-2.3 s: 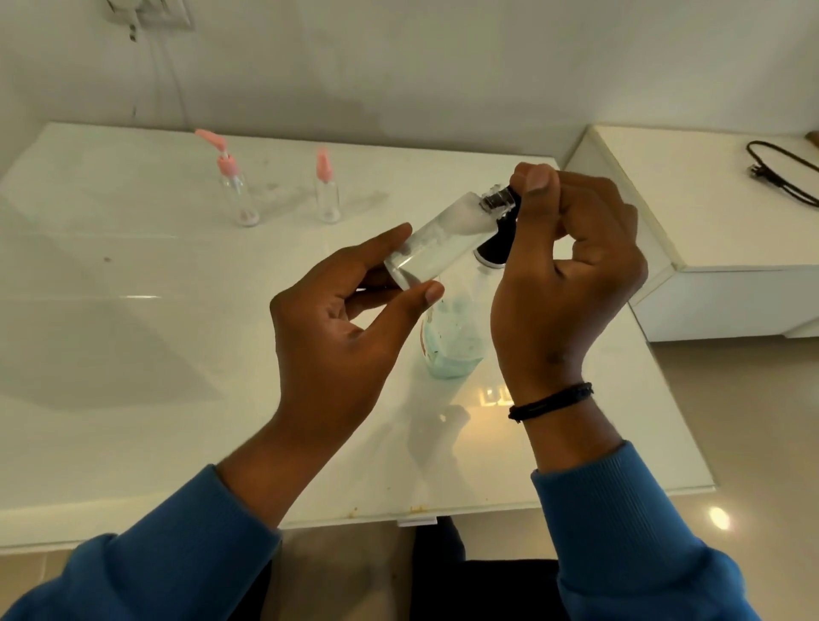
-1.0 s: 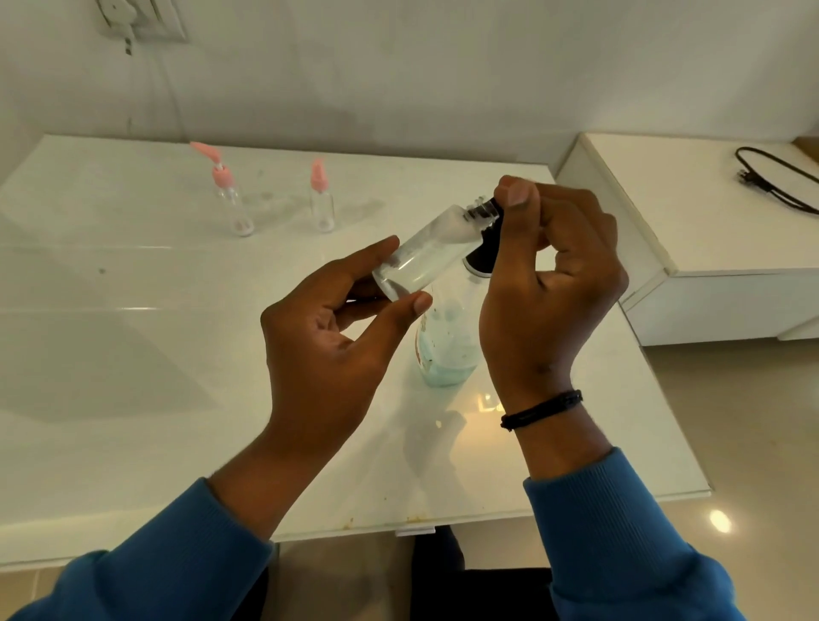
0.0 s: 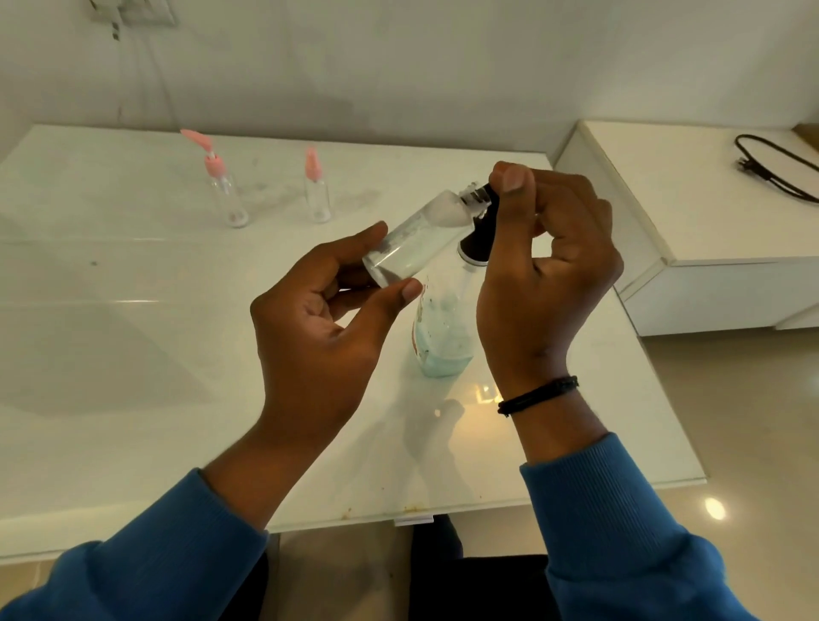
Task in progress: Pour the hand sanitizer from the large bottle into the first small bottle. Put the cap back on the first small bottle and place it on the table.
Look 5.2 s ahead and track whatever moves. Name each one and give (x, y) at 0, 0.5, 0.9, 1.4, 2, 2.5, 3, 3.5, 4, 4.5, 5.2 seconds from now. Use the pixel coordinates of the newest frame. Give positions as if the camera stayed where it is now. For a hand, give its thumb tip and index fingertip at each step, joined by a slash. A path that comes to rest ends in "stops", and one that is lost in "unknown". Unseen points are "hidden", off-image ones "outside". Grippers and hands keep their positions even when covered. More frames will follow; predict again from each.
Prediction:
small clear plastic bottle: (421, 238) (416, 239) (383, 236) (313, 183) (306, 200) (275, 219) (145, 194) (161, 194) outside hidden hidden
white spray cap with tube: hidden hidden hidden hidden hidden hidden (297, 351) (295, 333) (343, 6) hidden hidden
left hand: (409, 282)/(373, 230) (407, 284)/(377, 235) (377, 288)/(349, 251) (317, 234)/(300, 207) (302, 251)/(288, 220) (291, 232)/(249, 186) (185, 215)/(140, 185) (197, 214)/(158, 186) outside unknown
right hand: (526, 182)/(500, 193) (537, 174)/(505, 189) (540, 165)/(520, 174) (364, 205)/(378, 197) (298, 196)/(343, 162) (272, 220)/(307, 189) (290, 319)/(304, 297) (289, 332)/(292, 314) (327, 23)/outside unknown

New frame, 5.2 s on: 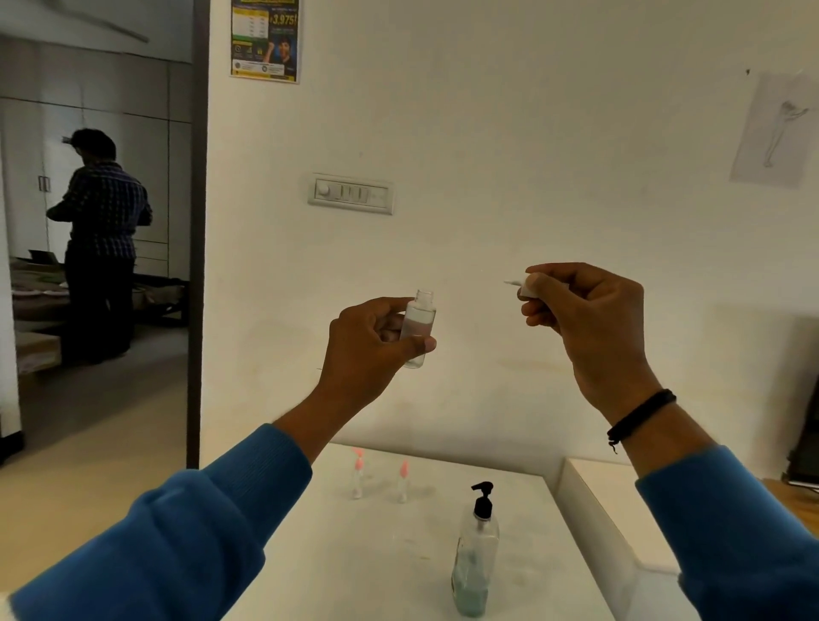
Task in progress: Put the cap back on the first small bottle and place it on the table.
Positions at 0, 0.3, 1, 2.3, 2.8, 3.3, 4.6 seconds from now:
small clear plastic bottle: (417, 329) (427, 330) (432, 338) (434, 350) (441, 351) (440, 350) (442, 358)
white spray cap with tube: (534, 288) (542, 286) (538, 273) (518, 251) (527, 236) (510, 259) (451, 299)
left hand: (431, 343)/(414, 305) (439, 345)/(423, 306) (443, 354)/(429, 315) (451, 365)/(437, 296) (458, 366)/(450, 298) (459, 364)/(445, 302) (459, 365)/(436, 315)
right hand: (533, 283)/(529, 278) (541, 281)/(535, 276) (530, 267)/(522, 268) (509, 242)/(502, 253) (514, 230)/(509, 243) (497, 251)/(493, 261) (442, 306)/(444, 286)

